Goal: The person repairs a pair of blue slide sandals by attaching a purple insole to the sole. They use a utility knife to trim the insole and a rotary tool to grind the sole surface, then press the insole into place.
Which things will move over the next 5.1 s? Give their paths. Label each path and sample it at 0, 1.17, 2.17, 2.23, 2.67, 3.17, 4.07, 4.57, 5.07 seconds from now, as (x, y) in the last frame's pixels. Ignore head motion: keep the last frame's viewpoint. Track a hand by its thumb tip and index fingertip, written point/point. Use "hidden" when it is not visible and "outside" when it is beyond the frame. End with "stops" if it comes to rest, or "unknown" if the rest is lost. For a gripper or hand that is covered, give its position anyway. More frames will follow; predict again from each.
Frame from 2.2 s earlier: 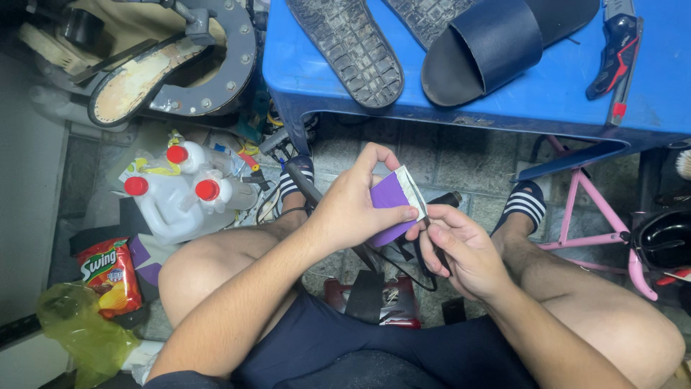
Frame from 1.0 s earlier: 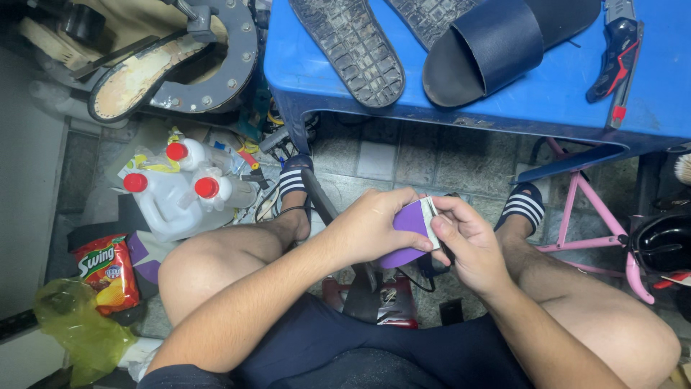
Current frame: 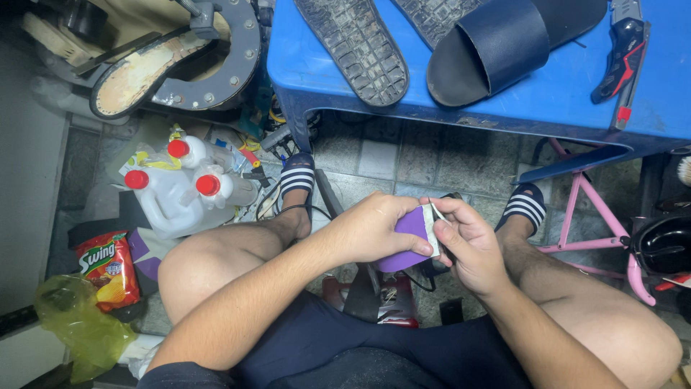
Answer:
black slide sandal with purple-lined navy strap: (404, 238) (392, 216) (401, 202) (405, 208) (419, 213) (412, 201) (410, 205) (404, 197) (274, 185)
black thread snips: (439, 216) hidden (669, 86) (669, 86) (669, 86) hidden hidden hidden hidden
left hand: (429, 253)/(426, 227) (417, 204)/(410, 191) (383, 203)/(391, 184) (380, 198)/(391, 182) (421, 223)/(402, 196) (415, 225)/(402, 184) (425, 240)/(393, 195) (412, 227)/(377, 187) (238, 144)/(239, 124)

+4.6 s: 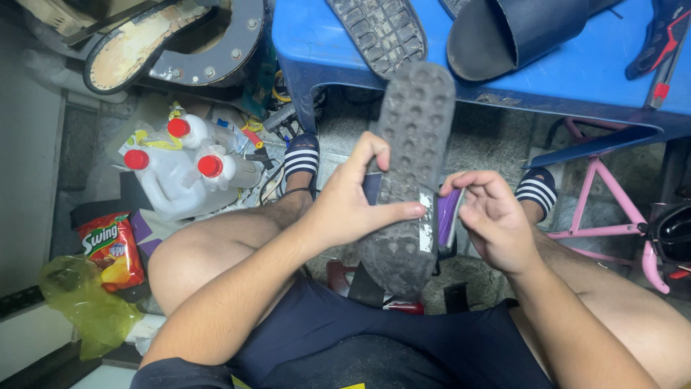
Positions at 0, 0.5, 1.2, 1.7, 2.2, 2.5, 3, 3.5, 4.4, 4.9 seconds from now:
black slide sandal with purple-lined navy strap: (408, 182) (270, 167) (285, 116) (208, 114) (210, 128) (210, 128) (210, 126) (218, 137) (219, 144) (219, 145)
slim gray utility knife with red slider: (666, 67) (666, 67) hidden hidden hidden (294, 26) (289, 35) (289, 38) (296, 48) (298, 54)
left hand: (416, 213)/(380, 171) (230, 120)/(231, 100) (302, 75)/(287, 50) (313, 77)/(294, 41) (306, 73)/(289, 41) (307, 62)/(292, 39) (307, 64)/(287, 34) (308, 63)/(283, 28) (311, 65)/(287, 32) (311, 67)/(288, 33)
right hand: (461, 210)/(459, 181) (439, 184)/(440, 162) outside unknown

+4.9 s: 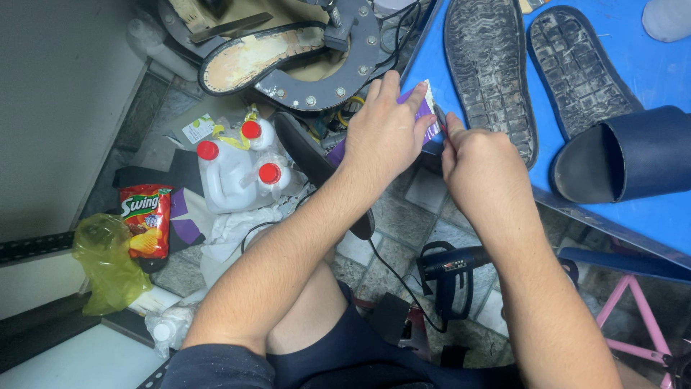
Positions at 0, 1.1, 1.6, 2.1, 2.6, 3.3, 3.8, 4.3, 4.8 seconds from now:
slim gray utility knife with red slider: (442, 119) (458, 119) (448, 118) (444, 119) (451, 142) (445, 103) (443, 104) (445, 119) (446, 120)
right hand: (445, 139)/(447, 121) (463, 141)/(464, 111) (453, 136)/(451, 109) (453, 145)/(454, 118) (458, 167)/(458, 140) (453, 120)/(452, 94) (449, 120)/(447, 98) (452, 139)/(451, 121) (452, 140)/(451, 114)

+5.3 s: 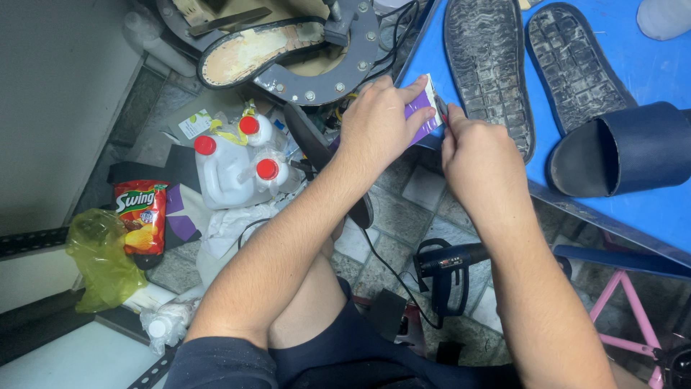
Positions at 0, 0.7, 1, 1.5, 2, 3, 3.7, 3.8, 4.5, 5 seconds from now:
black slide sandal with purple-lined navy strap: (320, 153) (316, 159) (319, 159) (320, 152) (322, 152) (319, 150) (316, 156) (313, 156) (442, 192) (488, 313)
slim gray utility knife with red slider: (444, 112) (444, 127) (449, 141) (445, 97) (441, 93) (445, 110) (439, 111) (442, 114) (527, 224) (528, 302)
left hand: (431, 117)/(422, 78) (431, 115)/(421, 78) (430, 116)/(421, 79) (433, 116)/(425, 79) (433, 117)/(425, 80) (432, 114)/(423, 76) (431, 115)/(421, 78) (432, 114)/(422, 76) (469, 191)/(459, 159) (517, 293)/(511, 286)
right hand: (448, 132)/(447, 109) (452, 153)/(451, 131) (457, 167)/(459, 146) (454, 116)/(452, 92) (447, 112)/(445, 89) (451, 131)/(449, 106) (447, 131)/(448, 122) (447, 135)/(450, 121) (482, 244)/(498, 218) (504, 308)/(507, 291)

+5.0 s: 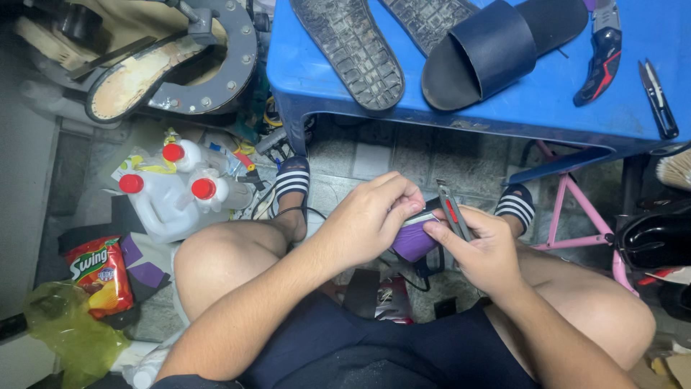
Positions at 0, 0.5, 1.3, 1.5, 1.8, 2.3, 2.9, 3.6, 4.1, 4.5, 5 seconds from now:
black slide sandal with purple-lined navy strap: (412, 238) (418, 234) (418, 236) (425, 234) (405, 247) (425, 196) (427, 216) (413, 216) (408, 216) (378, 188) (362, 189)
slim gray utility knife with red slider: (453, 214) (474, 215) (469, 217) (488, 215) (574, 190) (626, 197) (495, 247) (464, 242) (452, 241) (458, 233) (458, 233)
left hand: (418, 206)/(416, 203) (411, 191)/(412, 193) (392, 174)/(392, 178) (364, 150)/(366, 158) (360, 249)/(367, 216) (401, 215)/(412, 174) (425, 243)/(411, 180) (417, 251)/(408, 186) (426, 236)/(396, 184) (401, 214)/(349, 189) (385, 203)/(342, 188)
right hand: (433, 228)/(433, 212) (448, 230)/(449, 219) (444, 232)/(448, 225) (459, 227)/(464, 219) (542, 198)/(541, 184) (581, 212)/(589, 173) (449, 282)/(469, 228) (432, 259)/(436, 251) (426, 255)/(432, 250) (417, 249)/(432, 234) (416, 228)/(447, 227)

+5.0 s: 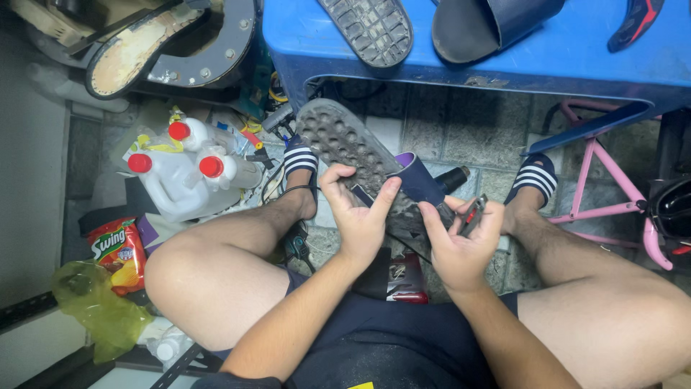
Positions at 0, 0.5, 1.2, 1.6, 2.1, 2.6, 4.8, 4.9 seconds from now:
black slide sandal with purple-lined navy strap: (373, 171) (408, 181) (399, 185) (401, 186) (417, 216) (399, 262) (155, 263) (206, 275)
slim gray utility knife with red slider: (472, 216) (426, 235) (388, 257) (430, 237) (475, 194) (506, 233) hidden hidden
left hand: (395, 185)/(352, 169) (391, 204)/(413, 189) (383, 196)/(365, 189) (396, 200)/(373, 191) (405, 219)/(405, 198) (371, 165)/(377, 172) (118, 257)/(123, 255) (165, 251)/(178, 251)
right hand: (427, 211)/(460, 210) (414, 208)/(436, 223) (398, 215)/(410, 231) (412, 203)/(430, 217) (437, 207)/(474, 216) (454, 250)/(500, 242) (490, 148)/(492, 142) (470, 155)/(470, 151)

